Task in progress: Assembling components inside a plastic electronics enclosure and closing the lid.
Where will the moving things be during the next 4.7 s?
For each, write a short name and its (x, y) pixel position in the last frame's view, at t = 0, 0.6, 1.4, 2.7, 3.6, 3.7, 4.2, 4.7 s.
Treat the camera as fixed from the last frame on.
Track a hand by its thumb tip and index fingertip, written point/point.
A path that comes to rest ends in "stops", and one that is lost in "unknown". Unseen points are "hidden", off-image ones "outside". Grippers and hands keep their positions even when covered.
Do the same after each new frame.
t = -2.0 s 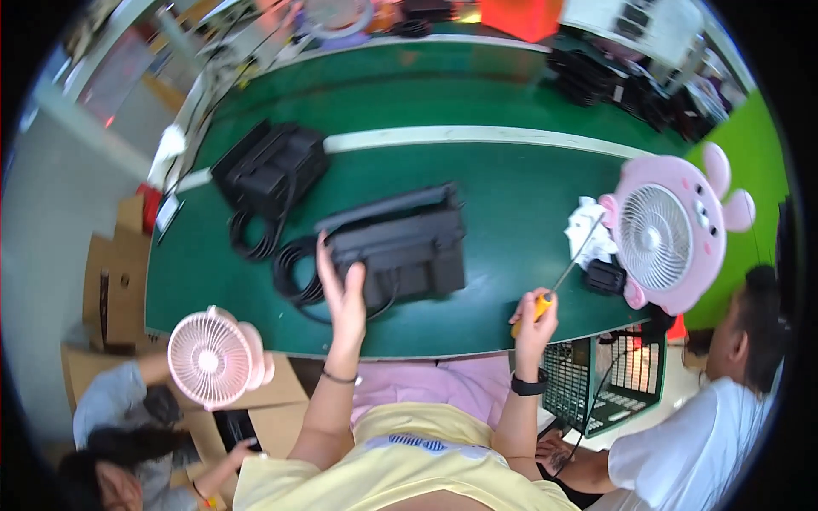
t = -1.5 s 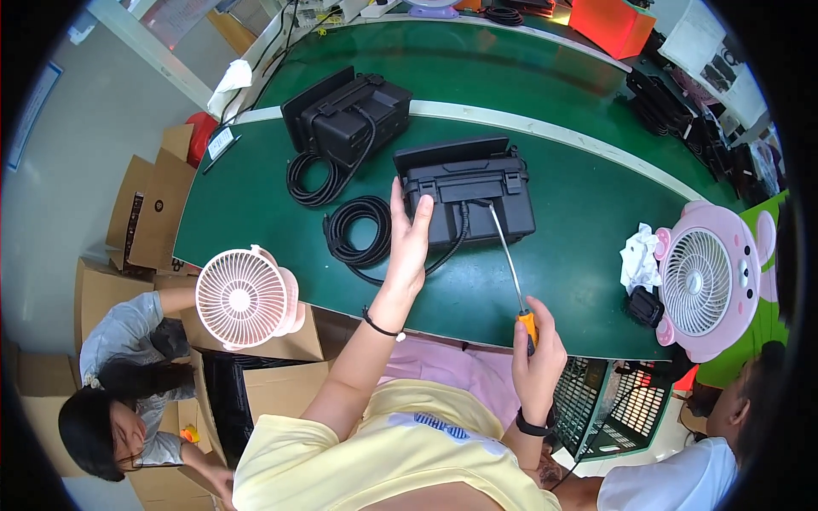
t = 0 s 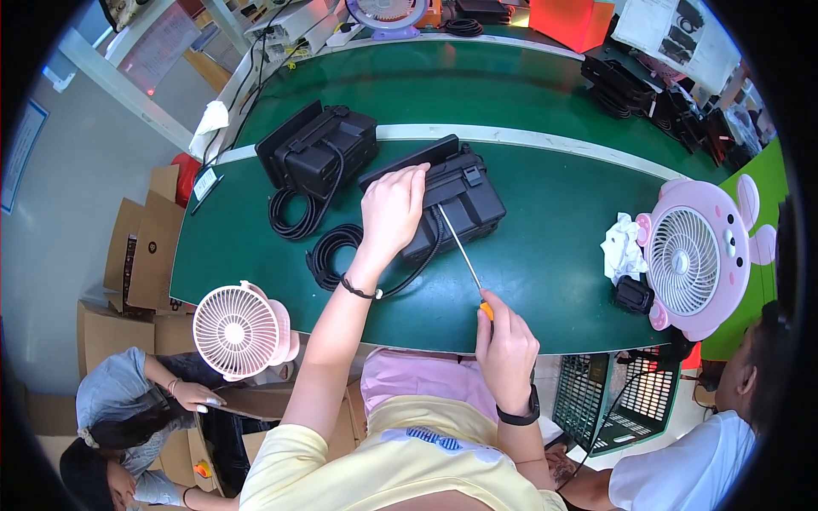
black enclosure with solar panel and cable: (437, 201) (437, 198) (435, 198) (440, 288) (429, 278) stops
yellow-handled screwdriver: (476, 280) (468, 285) (457, 290) (564, 275) (510, 245) (516, 243) stops
left hand: (420, 172)/(425, 168) (416, 169)/(421, 168) (412, 178)/(417, 171) (439, 342)/(438, 328) (423, 318)/(424, 308) stops
right hand: (486, 311)/(488, 293) (479, 321)/(484, 297) (469, 330)/(469, 306) (517, 290)/(538, 282) (508, 285)/(512, 262) (511, 285)/(515, 262) (515, 282)/(516, 270) (514, 282)/(516, 274)

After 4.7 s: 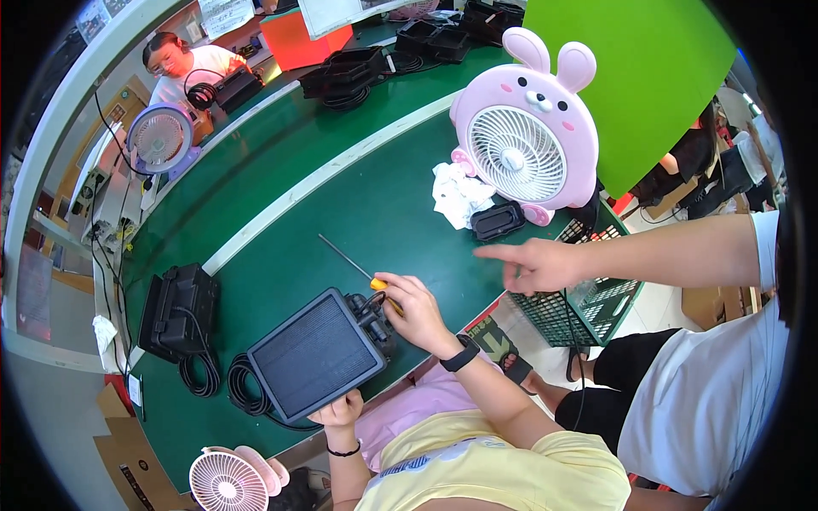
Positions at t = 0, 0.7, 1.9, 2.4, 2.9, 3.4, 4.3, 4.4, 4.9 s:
black enclosure with solar panel and cable: (320, 354) (319, 355) (319, 353) (322, 352) (340, 337) (348, 319) (321, 349) (320, 351) (315, 354)
left hand: (341, 383)/(335, 375) (340, 384)/(337, 378) (342, 382)/(337, 378) (342, 382)/(339, 376) (363, 377)/(364, 370) (373, 367)/(369, 359) (347, 382)/(341, 374) (344, 382)/(338, 375) (343, 382)/(334, 382)
right hand: (386, 302)/(381, 296) (387, 303)/(382, 296) (391, 295)/(385, 286) (400, 289)/(393, 281) (407, 282)/(403, 280) (409, 289)/(397, 267) (400, 296)/(393, 297) stops

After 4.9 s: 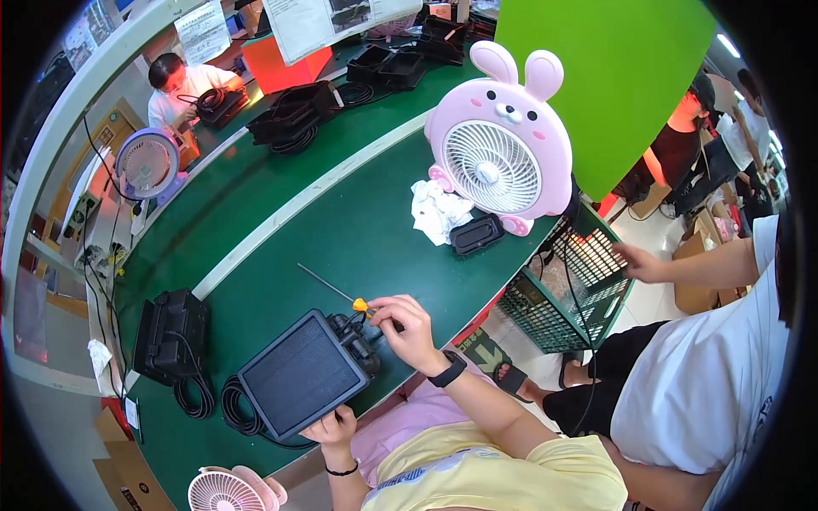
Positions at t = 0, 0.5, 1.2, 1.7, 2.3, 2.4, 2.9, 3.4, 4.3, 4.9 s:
yellow-handled screwdriver: (345, 296) (345, 297) (345, 297) (354, 291) (381, 282) (385, 279) (388, 274) (370, 276) (358, 293) (352, 282)
left hand: (334, 400)/(325, 401) (331, 401)/(323, 397) (335, 396)/(326, 396) (337, 394)/(328, 395) (339, 395)/(328, 394) (338, 395)/(328, 394) (338, 396)/(327, 393) (338, 393)/(327, 394) (336, 395)/(326, 395) (319, 419)/(284, 440)
right hand: (383, 316)/(378, 320) (383, 316)/(378, 320) (370, 323)/(362, 306) (370, 319)/(369, 292) (367, 321)/(368, 307) (367, 319)/(369, 306) (358, 324)/(368, 302) (368, 313)/(368, 288) (379, 321)/(372, 308) (389, 309)/(383, 302)

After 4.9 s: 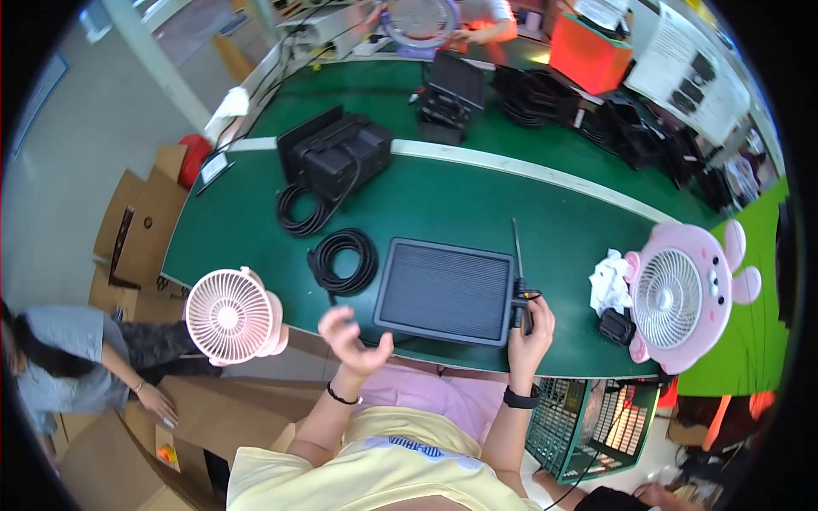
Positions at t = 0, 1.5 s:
black enclosure with solar panel and cable: (446, 293) (429, 287)
left hand: (397, 334)/(360, 323) (410, 312)/(374, 261)

